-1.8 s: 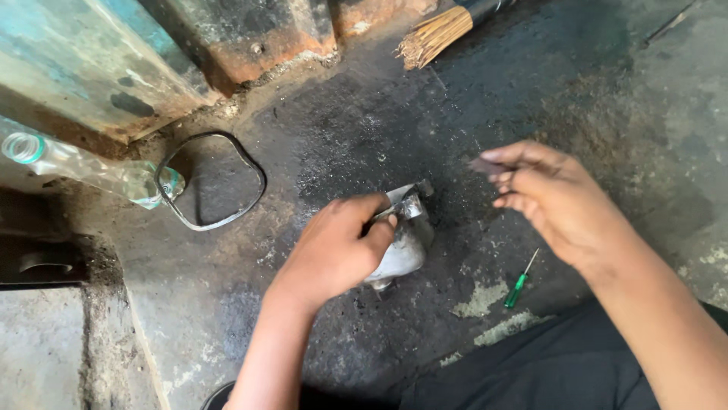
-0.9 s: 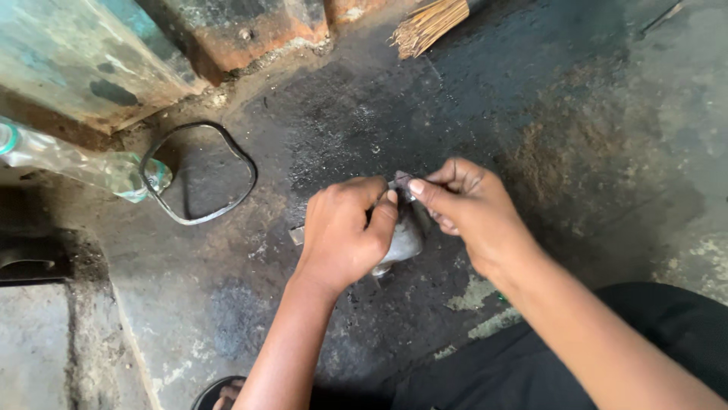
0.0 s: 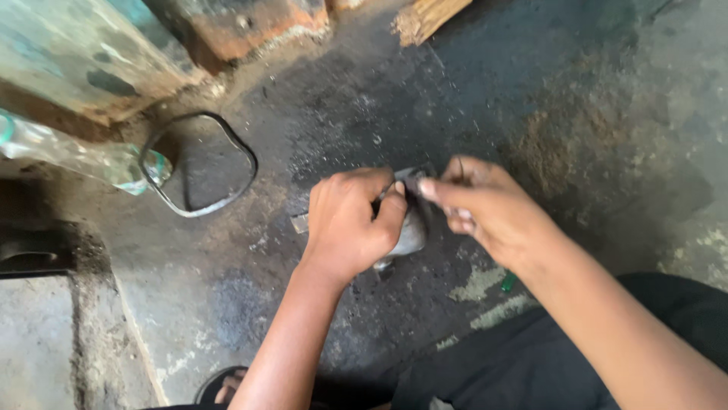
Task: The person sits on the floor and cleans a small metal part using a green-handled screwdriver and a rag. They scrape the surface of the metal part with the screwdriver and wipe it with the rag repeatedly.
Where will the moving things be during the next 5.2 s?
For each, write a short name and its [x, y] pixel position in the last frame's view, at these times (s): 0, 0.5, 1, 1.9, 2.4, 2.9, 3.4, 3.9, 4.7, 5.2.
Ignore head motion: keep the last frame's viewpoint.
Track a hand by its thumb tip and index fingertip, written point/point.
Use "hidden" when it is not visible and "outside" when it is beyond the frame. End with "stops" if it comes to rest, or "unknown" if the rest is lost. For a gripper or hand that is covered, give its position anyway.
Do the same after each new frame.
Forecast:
small dark folded abrasive rag: [416, 182] [418, 170] [420, 168] [423, 183] [421, 181] [414, 175] [418, 180] [419, 181] [475, 151] [451, 169]
left hand: [395, 193]/[384, 207] [403, 189]/[391, 202] [422, 206]/[410, 214] [393, 195]/[381, 206] [394, 191]/[381, 206] [397, 194]/[385, 207] [394, 188]/[382, 203] [390, 186]/[379, 201] [393, 196]/[379, 209] [392, 199]/[377, 214]
right hand: [426, 182]/[447, 186] [434, 179]/[455, 185] [433, 175]/[446, 181] [435, 179]/[444, 193] [432, 183]/[439, 195] [425, 174]/[432, 188] [428, 171]/[434, 186] [430, 177]/[432, 193] [491, 149]/[471, 159] [463, 175]/[456, 163]

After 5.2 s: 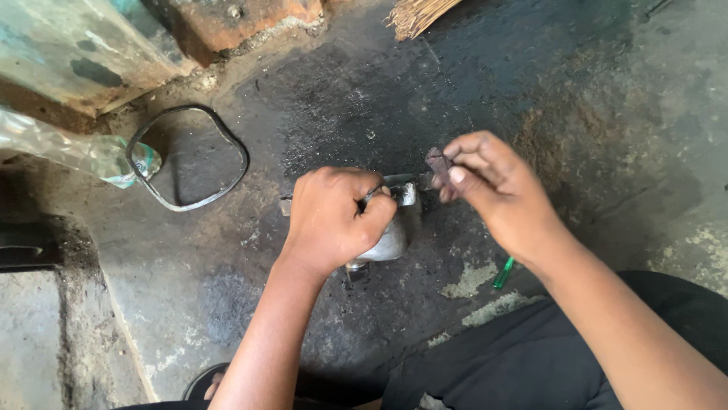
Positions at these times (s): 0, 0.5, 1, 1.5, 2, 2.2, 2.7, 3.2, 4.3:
small dark folded abrasive rag: [440, 166] [413, 178] [412, 201] [418, 184] [408, 168] [417, 175] [442, 147] [438, 160] [416, 169]
right hand: [452, 173]/[446, 160] [420, 190]/[429, 191] [419, 206]/[428, 206] [420, 192]/[423, 188] [417, 179]/[418, 177] [423, 183]/[425, 183] [457, 164]/[472, 173] [436, 159]/[457, 171] [419, 166]/[435, 178]

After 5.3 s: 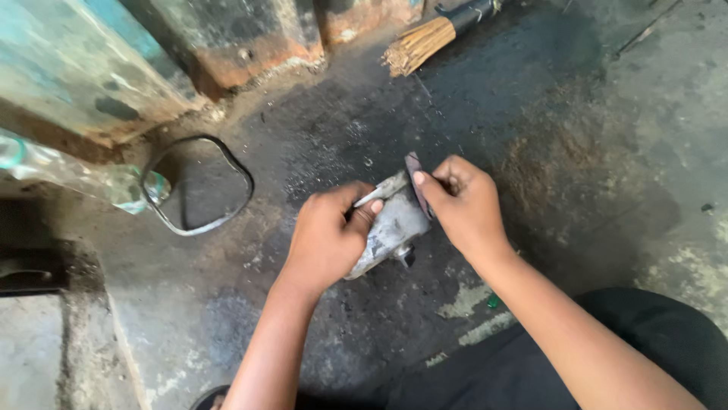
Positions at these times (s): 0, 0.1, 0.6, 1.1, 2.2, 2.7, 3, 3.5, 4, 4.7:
grey metal housing part: [381, 228] [379, 232] [377, 241] [377, 236] [374, 243] [374, 238] [377, 241] [380, 238] [380, 242] [358, 245]
small dark folded abrasive rag: [416, 180] [416, 187] [408, 192] [409, 187] [420, 187] [417, 200] [416, 199] [422, 201] [418, 185] [443, 190]
left hand: [379, 207]/[379, 198] [377, 208]/[377, 202] [387, 199]/[360, 229] [388, 195]/[359, 222] [402, 201]/[366, 224] [393, 194]/[367, 218] [387, 194]/[366, 215] [394, 186]/[369, 212] [395, 196]/[372, 222] [387, 201]/[350, 229]
right hand: [419, 177]/[434, 195] [417, 187]/[430, 199] [408, 193]/[417, 188] [410, 190]/[411, 174] [419, 190]/[420, 176] [417, 199]/[416, 185] [417, 204]/[415, 190] [423, 210]/[419, 197] [422, 192]/[419, 175] [450, 190]/[445, 182]

